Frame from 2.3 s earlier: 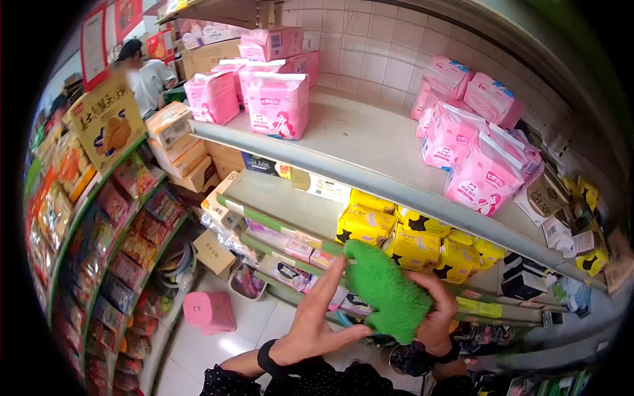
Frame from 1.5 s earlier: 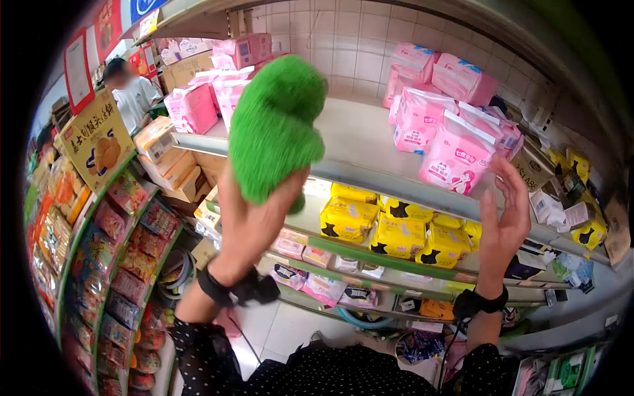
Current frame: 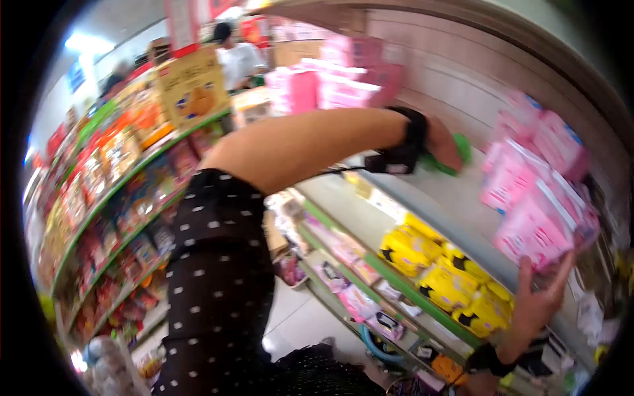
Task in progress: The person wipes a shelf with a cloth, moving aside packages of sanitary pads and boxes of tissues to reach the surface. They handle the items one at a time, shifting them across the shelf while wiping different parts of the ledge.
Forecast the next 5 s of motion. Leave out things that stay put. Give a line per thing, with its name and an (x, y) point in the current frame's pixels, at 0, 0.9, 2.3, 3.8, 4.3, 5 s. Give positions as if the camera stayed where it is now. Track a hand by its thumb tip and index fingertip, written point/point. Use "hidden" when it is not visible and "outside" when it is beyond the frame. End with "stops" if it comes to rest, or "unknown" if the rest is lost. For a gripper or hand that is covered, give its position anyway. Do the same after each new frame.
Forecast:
green cloth: (448, 155) (450, 187) (405, 160) (465, 145) (454, 177) (427, 124)
left hand: (461, 174)/(444, 169) (424, 188)/(448, 186) (413, 167)/(416, 164) (460, 142)/(458, 143) (441, 185)/(452, 183) (427, 123)/(420, 119)
right hand: (531, 260)/(571, 245) (522, 257)/(574, 234) (523, 255)/(573, 235) (518, 257)/(571, 237) (521, 256)/(573, 238) (519, 261)/(570, 239)

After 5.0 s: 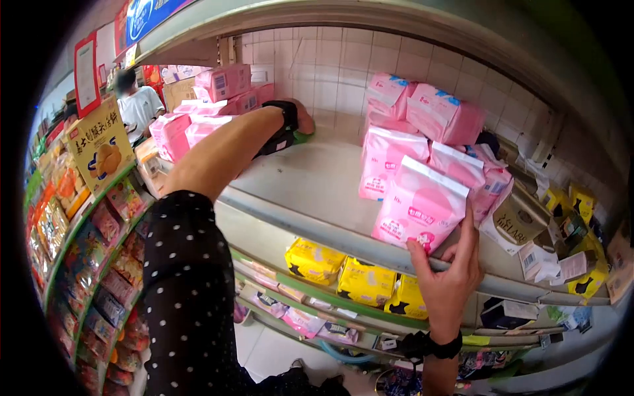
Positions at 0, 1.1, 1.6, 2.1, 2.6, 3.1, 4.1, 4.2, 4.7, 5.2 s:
green cloth: (300, 136) (325, 200) (354, 204) (361, 216) (344, 216) (329, 210) stops
pink sanitary pad pack: (421, 208) (419, 210) (418, 212) (423, 207) (349, 135) (278, 106) (251, 115) stops
pink sanitary pad pack: (444, 115) (444, 115) (444, 115) (444, 115) (444, 115) (444, 115) (444, 115) (444, 115) (450, 106) (305, 75)
left hand: (301, 134)/(296, 132) (306, 203)/(334, 201) (338, 215)/(355, 204) (316, 236)/(329, 183) (295, 235)/(300, 170) (184, 170)/(168, 143) (209, 168)/(198, 136) (209, 167)/(199, 134) (213, 171)/(201, 140) (213, 171)/(202, 139)
right hand: (413, 245)/(467, 205) (419, 242)/(472, 202) (421, 244)/(479, 201) (413, 228)/(463, 183) (346, 166)/(425, 87) (261, 106)/(306, 75) (309, 113)/(317, 85) (362, 99)/(375, 74) (444, 120)/(462, 102) (315, 59)/(332, 71)

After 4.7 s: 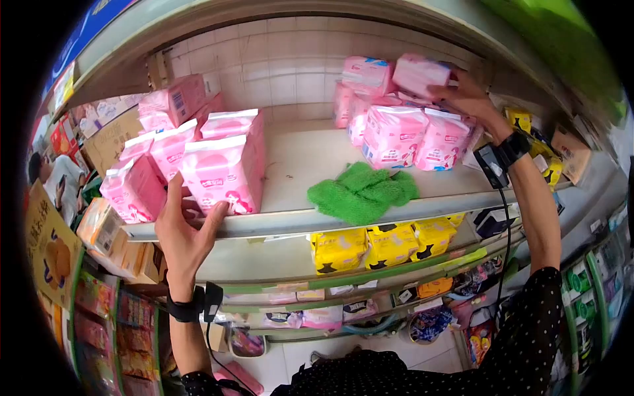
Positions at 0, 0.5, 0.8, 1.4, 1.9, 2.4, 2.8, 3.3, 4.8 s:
pink sanitary pad pack: (423, 76) (330, 66) (270, 89) (245, 100) (244, 105) stops
pink sanitary pad pack: (368, 74) (368, 74) (368, 74) (368, 74) (368, 74) (367, 71) (355, 50) (290, 93) (245, 88)
left hand: (220, 206)/(185, 176) (224, 205)/(188, 173) (221, 204)/(185, 171) (223, 203)/(187, 168) (223, 203)/(191, 176) (223, 203)/(192, 181) (223, 201)/(195, 184) (225, 203)/(196, 194) (224, 203)/(189, 172)
right hand: (430, 90)/(432, 72) (355, 50)/(345, 60) (271, 70)/(263, 80) (248, 98)/(242, 96) (359, 45)/(367, 31) (367, 84)/(377, 60) (359, 59)/(351, 40) (297, 74)/(288, 77) (261, 81)/(258, 98)

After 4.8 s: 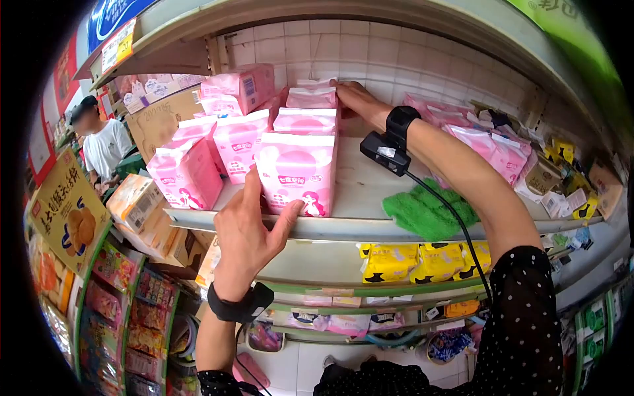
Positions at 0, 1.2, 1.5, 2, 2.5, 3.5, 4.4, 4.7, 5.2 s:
green cloth: (429, 210) (429, 210) (429, 210) (478, 197) (485, 207) stops
pink sanitary pad pack: (474, 145) (474, 145) (474, 145) (474, 145) (474, 145) (463, 159) (372, 164) stops
left hand: (297, 202)/(261, 165) (289, 223)/(260, 183) (444, 242)/(440, 202) (500, 207)/(484, 192) (471, 191)/(451, 175) (450, 199)/(438, 180) (401, 245)/(412, 223) (399, 245)/(412, 224) (397, 242)/(414, 219)
right hand: (334, 82)/(328, 99) (491, 221)/(485, 196) (490, 225)/(486, 207) (501, 220)/(509, 214) (515, 222)/(516, 194) (473, 166)/(455, 133) (367, 158)/(368, 125) (401, 123)/(386, 89) (449, 135)/(445, 102)

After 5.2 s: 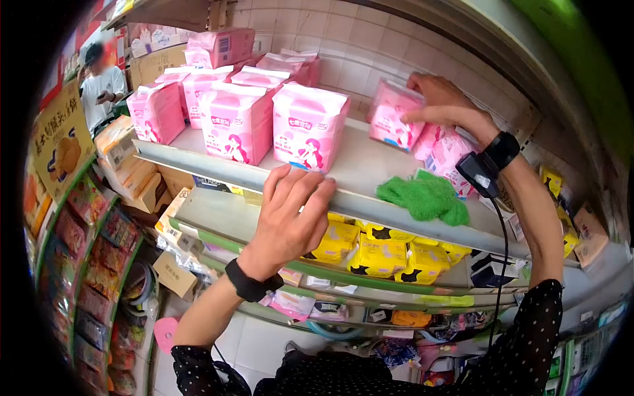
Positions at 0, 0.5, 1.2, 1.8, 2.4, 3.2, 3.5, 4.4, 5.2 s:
green cloth: (424, 198) (424, 198) (424, 198) (424, 198) (424, 198) (423, 197) (443, 203) (384, 155) (387, 154)
pink sanitary pad pack: (397, 116) (315, 82) (320, 87) stops
pink sanitary pad pack: (385, 102) (385, 102) (392, 106) (342, 72) (336, 81) stops
left hand: (313, 207)/(330, 183) (317, 208)/(328, 184) (318, 207)/(329, 182) (313, 208)/(330, 183) (318, 208)/(329, 183) (336, 209)/(345, 179) (428, 214)/(443, 187) (398, 176)/(377, 166) (394, 166)/(389, 161)
right hand: (407, 119)/(413, 89) (314, 90)/(328, 83) (400, 112)/(404, 90) (347, 78)/(356, 63) (339, 63)/(348, 70) (455, 213)/(448, 180) (463, 213)/(463, 179) (453, 239)/(450, 213) (464, 227)/(452, 215)

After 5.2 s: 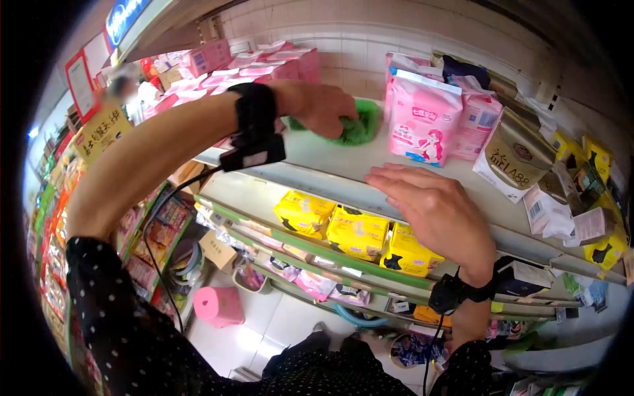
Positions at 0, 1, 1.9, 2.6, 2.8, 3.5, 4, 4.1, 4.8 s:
green cloth: (349, 122) hidden (356, 109) (343, 137) (354, 113) (342, 158) (351, 134) (334, 155) (335, 151)
left hand: (334, 131)/(343, 128) (372, 101)/(381, 96) (343, 114)/(354, 111) (331, 140)/(355, 141) (341, 121)/(350, 114) (318, 173)/(355, 175) (331, 139)/(362, 143) (307, 161)/(346, 170) (308, 169)/(331, 173)

